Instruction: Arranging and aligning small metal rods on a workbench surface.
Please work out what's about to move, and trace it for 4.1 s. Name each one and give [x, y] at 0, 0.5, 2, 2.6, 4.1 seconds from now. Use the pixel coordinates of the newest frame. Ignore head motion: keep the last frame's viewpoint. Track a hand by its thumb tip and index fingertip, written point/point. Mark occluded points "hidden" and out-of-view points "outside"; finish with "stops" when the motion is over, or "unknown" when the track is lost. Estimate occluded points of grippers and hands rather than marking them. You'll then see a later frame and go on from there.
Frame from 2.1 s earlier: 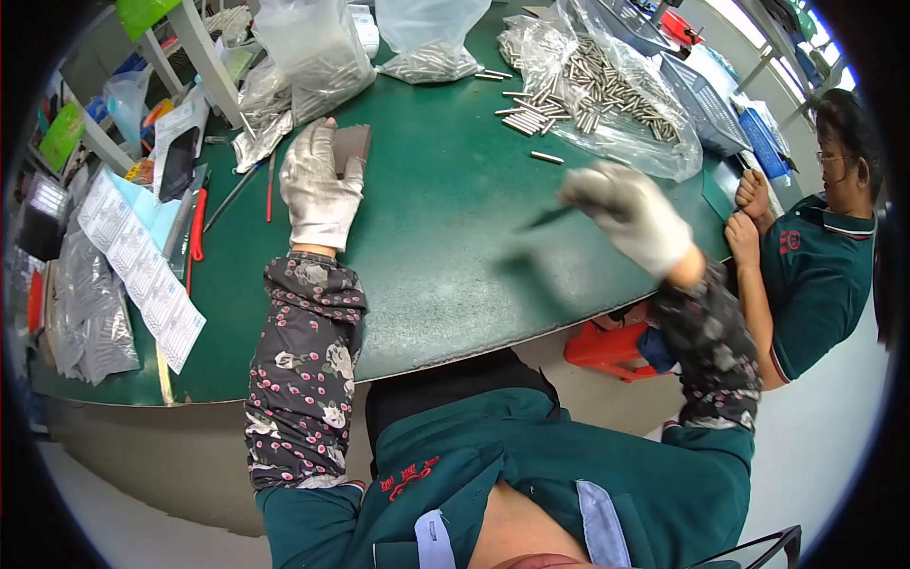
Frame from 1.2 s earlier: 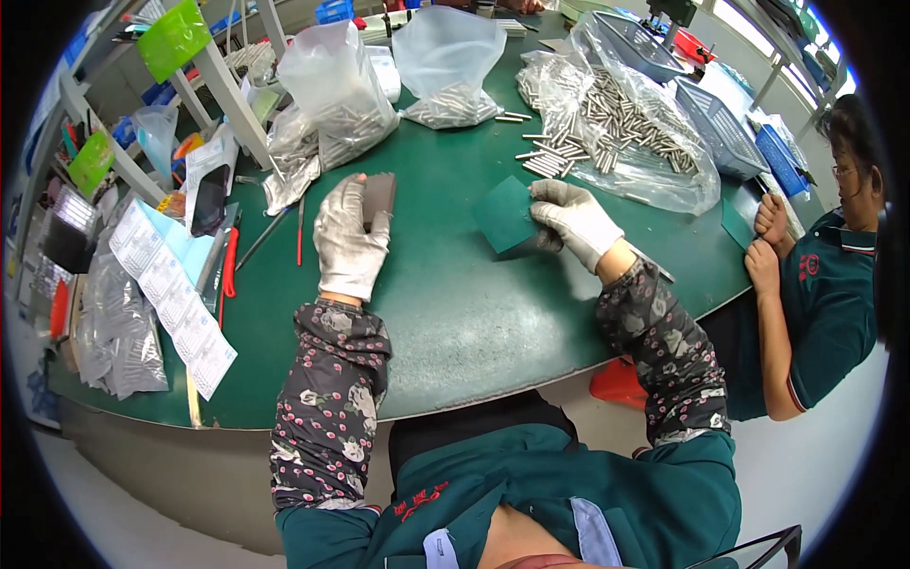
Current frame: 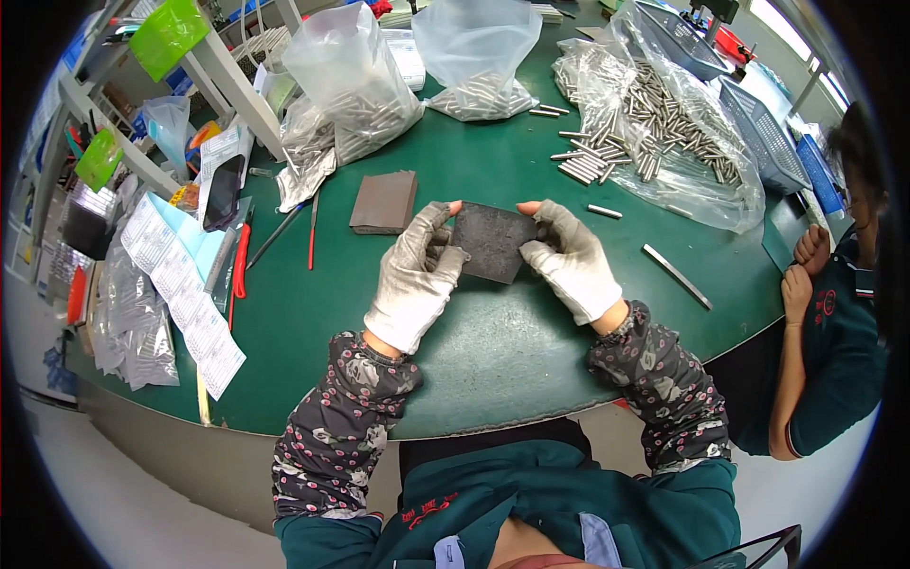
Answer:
green square sheet with dark backing: [492, 242] [501, 243] [535, 272] stops
left hand: [458, 254]/[452, 206] [455, 252]/[447, 202] [447, 248]/[448, 203] [444, 247]/[444, 204] [498, 229]/[504, 200]
right hand: [526, 249]/[521, 210] [530, 248]/[523, 220] [557, 242]/[566, 235] [612, 208]/[610, 206] [537, 218]/[537, 211]

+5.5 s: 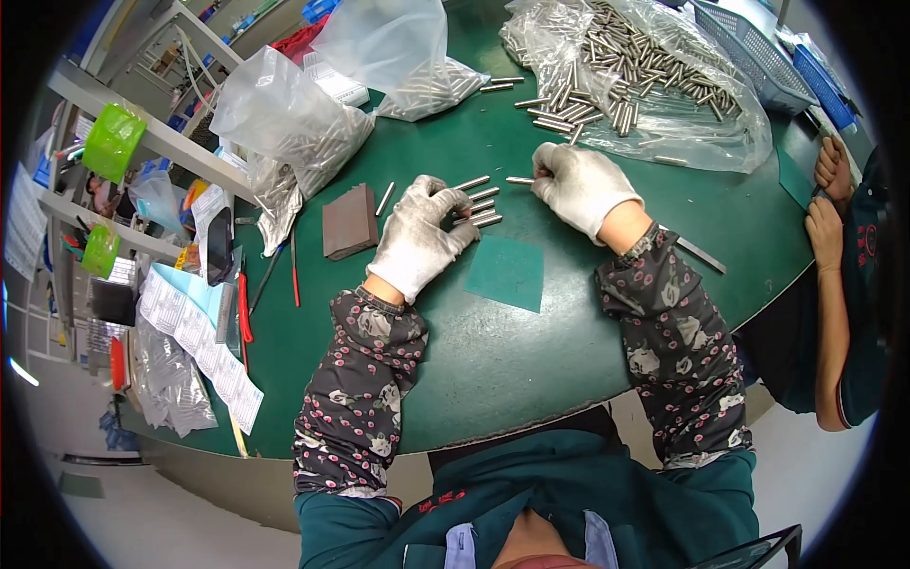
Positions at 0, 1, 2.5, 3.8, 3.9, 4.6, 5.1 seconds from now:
small metal rod: [385, 198] [385, 198] hidden [492, 154] [499, 158] [491, 164] hidden
left hand: [465, 229]/[462, 209] [469, 224]/[472, 200] [385, 182]/[382, 161] [496, 165]/[493, 157] [500, 167]/[497, 157] [469, 198]/[461, 180] [467, 227]/[474, 184]
right hand: [542, 180]/[548, 178] [515, 194]/[506, 186] [488, 229]/[483, 200] [494, 174]/[490, 163] [501, 176]/[497, 166] [505, 170]/[507, 164] [509, 179]/[495, 175]

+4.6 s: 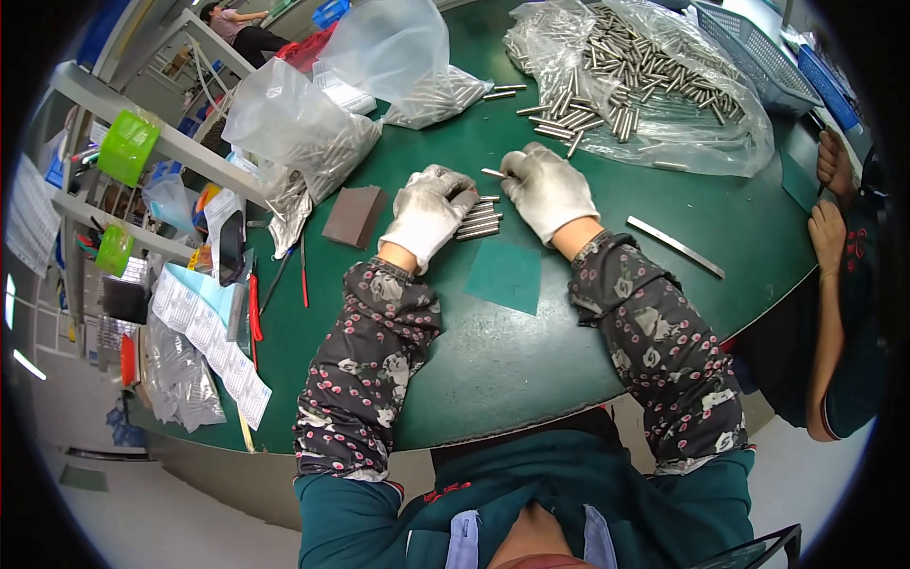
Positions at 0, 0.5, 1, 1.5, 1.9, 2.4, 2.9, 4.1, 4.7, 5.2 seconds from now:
green square sheet with dark backing: [505, 275] [505, 275] [505, 275] [497, 281] [497, 238] [499, 237] hidden [500, 244] stops
bunch of small metal rods: [479, 219] [487, 221] [477, 213] [457, 219] [462, 268] [464, 275] [461, 274] [469, 283] [449, 276] [467, 283]
left hand: [473, 207]/[466, 190] [471, 235]/[479, 193] [463, 223]/[460, 204] [440, 231]/[438, 218] [443, 281]/[444, 253] [472, 313]/[450, 238] [468, 302]/[453, 227] [476, 306]/[473, 251] [484, 298]/[434, 222] [490, 309]/[466, 245]
right hand: [508, 179]/[510, 173] [512, 188]/[498, 184] [526, 220]/[525, 219] [521, 271]/[506, 258] [520, 247]/[520, 229] [518, 247]/[518, 226] [480, 240]/[477, 234] [576, 140]/[582, 127] [478, 225]/[480, 216] [551, 125]/[552, 116]

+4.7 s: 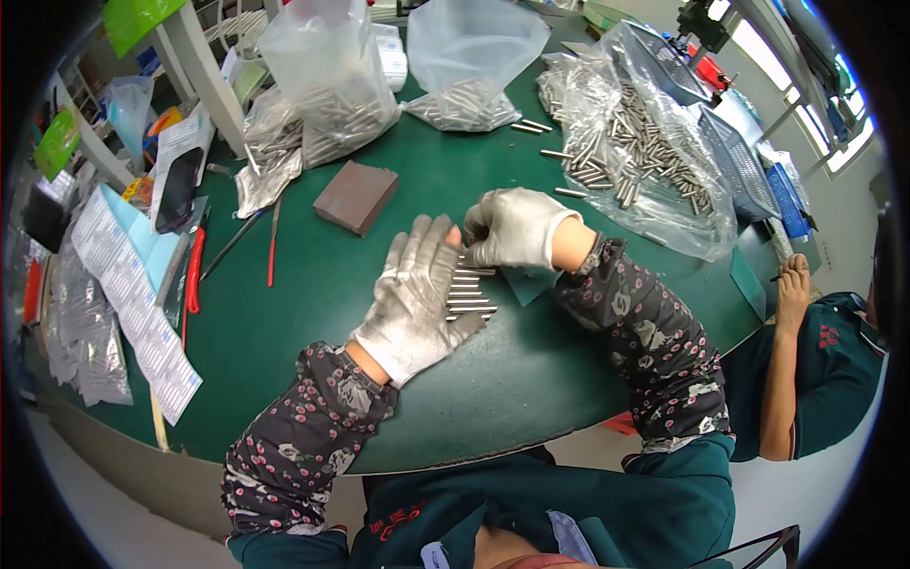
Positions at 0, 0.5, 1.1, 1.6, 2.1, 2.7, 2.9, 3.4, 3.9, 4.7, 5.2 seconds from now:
left hand: [479, 318]/[456, 228] [480, 330]/[470, 260] [481, 333]/[473, 263] [482, 331]/[474, 263] [488, 319]/[468, 239] [485, 332]/[471, 249] [484, 328]/[472, 246] [484, 322]/[459, 225] [492, 318]/[461, 220] [492, 325]/[468, 241] [481, 324]/[465, 239]
right hand: [484, 243]/[482, 235] [565, 171]/[564, 163] [560, 152]/[559, 148] [472, 209]/[468, 196] [470, 232]/[472, 221] [537, 152]/[539, 145] [544, 166]/[545, 159] [483, 197]/[477, 186] [492, 216]/[488, 209] [544, 167]/[536, 163] [607, 181]/[588, 169]

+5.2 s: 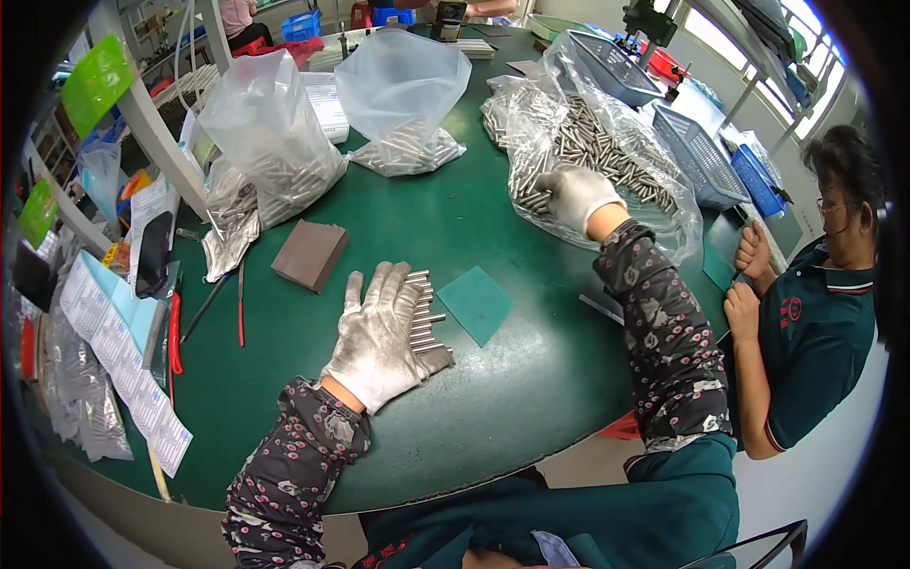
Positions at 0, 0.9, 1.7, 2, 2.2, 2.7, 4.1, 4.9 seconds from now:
handful of small metal rods: hidden hidden [413, 249] [410, 224] [417, 228] [417, 233] [420, 233] [395, 244]
left hand: [438, 360]/[411, 281] [445, 357]/[414, 282] [446, 336]/[405, 268] [442, 331]/[399, 265] [441, 329]/[403, 263] [437, 316]/[388, 254] [417, 298]/[369, 250] [415, 299]/[371, 249]
right hand: [550, 200]/[530, 190] [544, 209]/[545, 205] [432, 247]/[432, 240] [408, 218]/[408, 216] [420, 235]/[415, 221] [429, 234]/[419, 226] [426, 202]/[426, 195] [406, 242]/[406, 234]

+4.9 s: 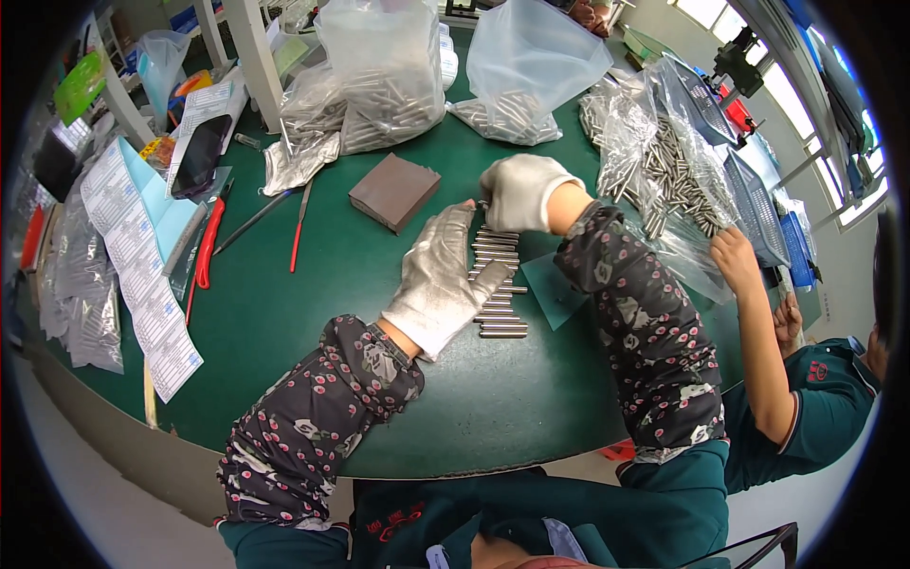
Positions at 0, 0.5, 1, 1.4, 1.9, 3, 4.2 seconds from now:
left hand: [502, 268]/[469, 205] [498, 268]/[475, 201] [511, 304]/[497, 228] unknown
right hand: [500, 208]/[498, 200] [514, 198]/[521, 192] [601, 188]/[593, 181] [603, 178]/[626, 186] [609, 186]/[618, 184] [621, 226]/[621, 221] [513, 206]/[511, 190]

